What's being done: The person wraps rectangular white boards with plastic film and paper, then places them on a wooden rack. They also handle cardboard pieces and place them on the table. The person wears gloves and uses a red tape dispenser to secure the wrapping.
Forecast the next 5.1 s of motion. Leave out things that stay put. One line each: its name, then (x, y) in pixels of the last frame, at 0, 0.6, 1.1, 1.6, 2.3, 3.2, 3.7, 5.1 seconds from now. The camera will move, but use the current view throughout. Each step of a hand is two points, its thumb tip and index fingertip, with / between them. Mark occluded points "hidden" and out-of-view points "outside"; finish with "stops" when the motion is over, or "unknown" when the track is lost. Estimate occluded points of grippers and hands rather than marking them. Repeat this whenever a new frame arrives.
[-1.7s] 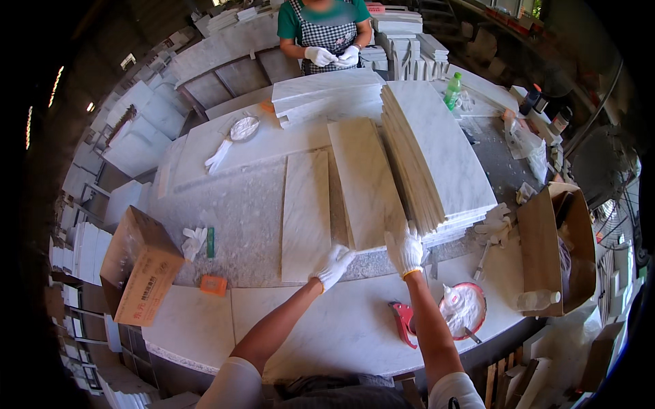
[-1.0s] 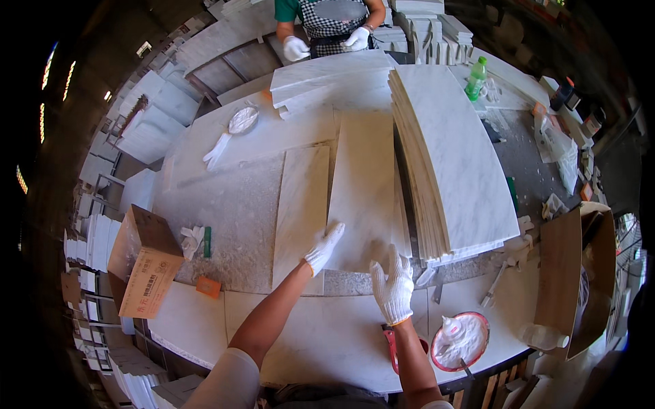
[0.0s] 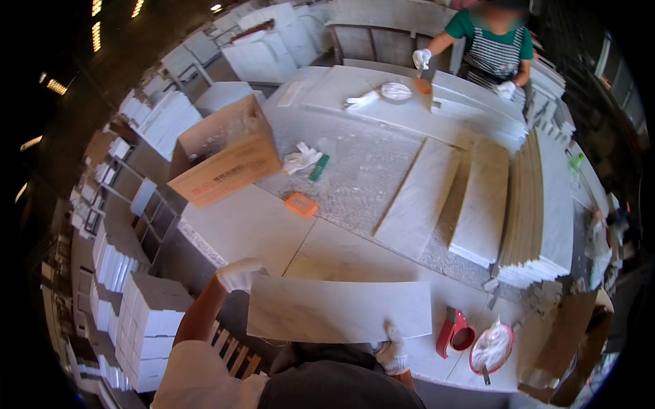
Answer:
white marble tile: (340, 310) (357, 300) stops
clear plastic film sheet: hidden hidden hidden (243, 130) (281, 171) (343, 283) (353, 304) (345, 318)
left hand: (270, 278)/(278, 269) (312, 261)/(312, 245) (299, 240)/(299, 227) (245, 140)/(225, 133) (324, 226)/(324, 219) (338, 282)/(345, 266) (350, 274)/(353, 262) (359, 289)/(365, 289)
right hand: (392, 321)/(387, 313) (386, 326)/(379, 318) (374, 307)/(368, 310) (374, 303)/(367, 307) (372, 301)/(368, 300) (390, 333)/(384, 331) (393, 361)/(391, 358) (406, 380)/(422, 377)

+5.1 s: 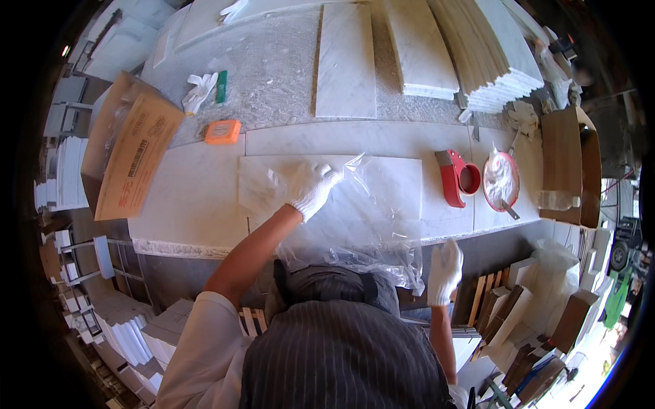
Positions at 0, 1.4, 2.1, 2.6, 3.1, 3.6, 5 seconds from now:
clear plastic film sheet: (336, 220) (332, 216) (327, 211) (325, 210) (327, 214) (325, 212) (332, 209)
left hand: (332, 180)/(338, 176) (305, 159)/(308, 143) (382, 219)/(385, 195) (250, 213)/(235, 200) (254, 194)/(240, 190) (247, 222)/(247, 226) (347, 242)/(353, 221)
right hand: (437, 252)/(449, 241) (406, 199)/(405, 201) (390, 198)/(396, 180) (399, 191)/(404, 172) (403, 188)/(408, 170) (397, 205)/(400, 188) (400, 200)/(409, 178)

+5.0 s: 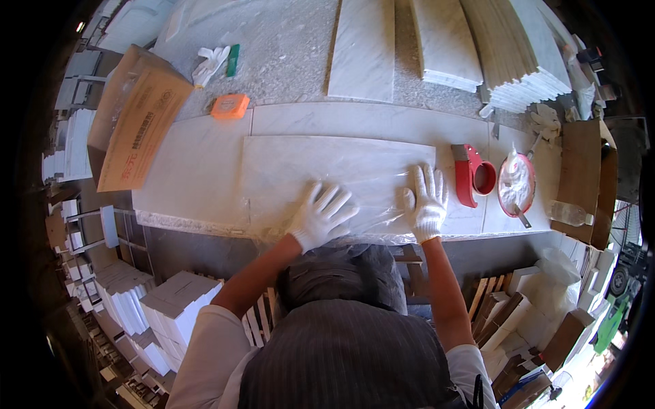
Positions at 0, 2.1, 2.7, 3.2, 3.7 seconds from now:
left hand: (348, 230)/(357, 208) (244, 209)/(240, 210) (241, 211)/(238, 212) (239, 209)/(235, 211) (240, 205)/(236, 207)

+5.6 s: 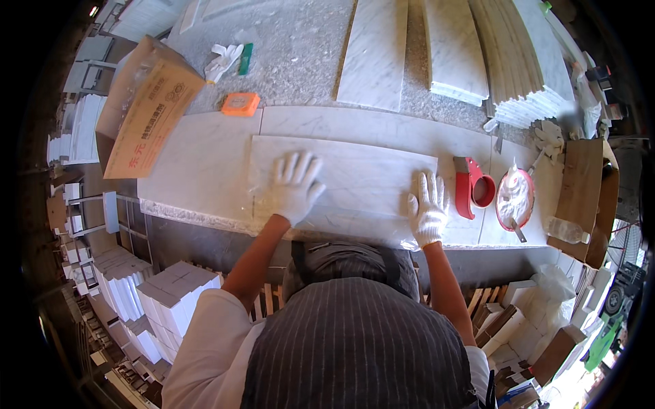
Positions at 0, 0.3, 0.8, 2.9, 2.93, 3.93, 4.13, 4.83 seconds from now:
clear plastic film sheet: (338, 194) (343, 221) stops
white marble tile: (453, 41) (453, 41) (453, 41) (394, 112) (388, 138) (348, 178) stops
left hand: (324, 186)/(321, 161) (263, 177)/(249, 160) (373, 132)/(374, 106) (303, 143)/(291, 131) (303, 155)/(293, 142) (310, 198)/(323, 188) (312, 198)/(323, 190) (317, 210)/(323, 181)
right hand: (412, 197)/(424, 175) (410, 197)/(422, 176) (406, 201)/(419, 179) (409, 200)/(421, 179) (409, 199)/(421, 179) (409, 202)/(421, 183) (415, 207)/(422, 188) (441, 213)/(443, 200)

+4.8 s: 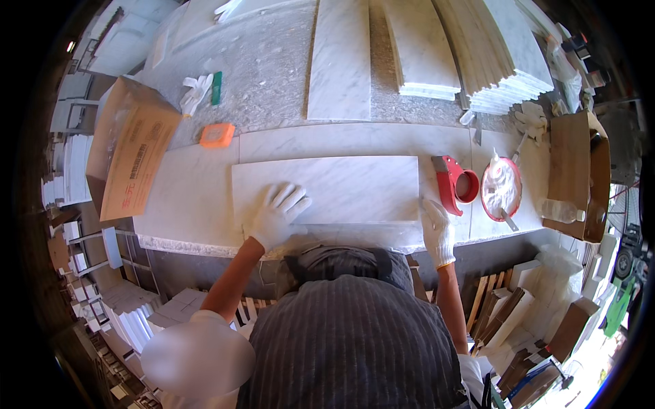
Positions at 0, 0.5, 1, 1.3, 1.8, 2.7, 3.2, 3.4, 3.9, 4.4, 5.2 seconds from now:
white marble tile: (421, 39) (421, 39) (421, 39) (421, 39) (421, 39) (411, 35) (393, 33) (363, 72) (311, 205) (318, 193) (324, 191)
left hand: (304, 228)/(305, 199) (244, 199)/(241, 194) (243, 202)/(238, 196) (266, 175)/(248, 158) (397, 110)/(388, 95) (398, 62)/(388, 65) (365, 52)/(364, 56) (310, 110)/(310, 115) (198, 197)/(206, 196) (232, 176)/(226, 165) (246, 189)/(224, 183)
right hand: (426, 215)/(427, 202) (408, 211)/(414, 203) (409, 214)/(419, 200) (455, 195)/(465, 179) (445, 107)/(461, 98) (433, 83)/(443, 84) (415, 83)/(427, 82) (418, 69)/(407, 74) (351, 223)/(344, 211) (357, 213)/(348, 209) (409, 197)/(422, 190)

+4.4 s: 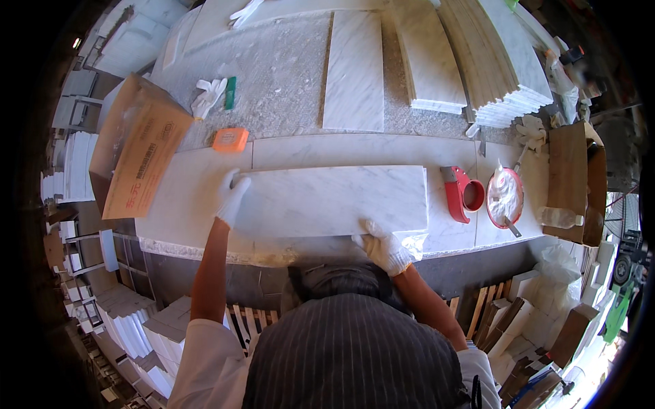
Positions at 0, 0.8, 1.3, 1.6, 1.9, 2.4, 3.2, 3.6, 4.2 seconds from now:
clear plastic film sheet: (330, 248) (330, 248) (330, 248) (330, 248) (330, 248) (334, 246) (328, 223) (331, 186) (340, 187)
left hand: (245, 180)/(239, 169) (258, 194)/(234, 187) (259, 191)/(242, 186) (259, 192)/(242, 191) (260, 191)/(242, 184) (263, 238)/(247, 230) (227, 196)/(240, 187) (250, 197)/(247, 178) (265, 188)/(259, 167)
right hand: (370, 221)/(360, 218) (420, 207)/(431, 200) (414, 208)/(425, 204) (415, 208)/(430, 197) (435, 201)/(435, 198) (410, 245)/(423, 237) (426, 196)/(415, 192) (442, 179)/(439, 167) (417, 182)/(427, 161)

